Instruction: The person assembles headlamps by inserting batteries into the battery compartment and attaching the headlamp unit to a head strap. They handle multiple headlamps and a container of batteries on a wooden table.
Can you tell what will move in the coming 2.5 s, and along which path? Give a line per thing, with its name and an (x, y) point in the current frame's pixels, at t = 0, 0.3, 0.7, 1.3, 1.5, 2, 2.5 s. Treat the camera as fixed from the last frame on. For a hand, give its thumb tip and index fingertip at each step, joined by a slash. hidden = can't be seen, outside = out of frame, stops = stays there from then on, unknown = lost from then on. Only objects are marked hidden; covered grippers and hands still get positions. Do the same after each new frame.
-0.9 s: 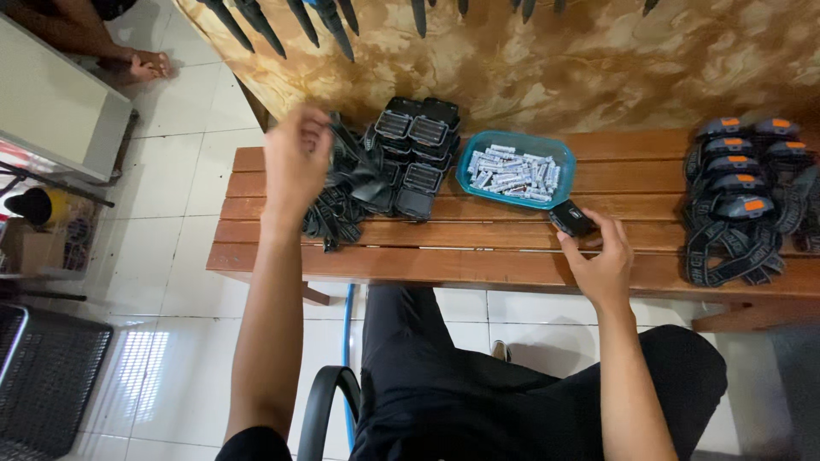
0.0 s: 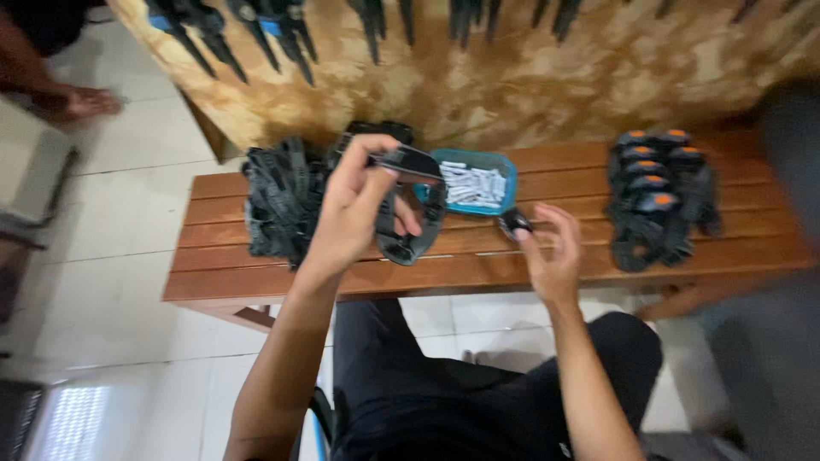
black and grey head strap: (416, 202) (496, 241) (524, 249) (549, 313) (545, 316) (519, 334) (544, 304)
left hand: (390, 170)/(393, 148) (480, 215)/(486, 192) (424, 244)/(428, 227) (463, 300)/(451, 267) (498, 340)/(506, 310) (498, 352)/(521, 361) (487, 375)/(498, 323)
right hand: (520, 232)/(538, 210) (514, 246)/(520, 238) (617, 252)/(644, 242) (614, 272)/(631, 257) (554, 294)/(567, 269) (541, 329)/(557, 274) (613, 304)/(651, 264)

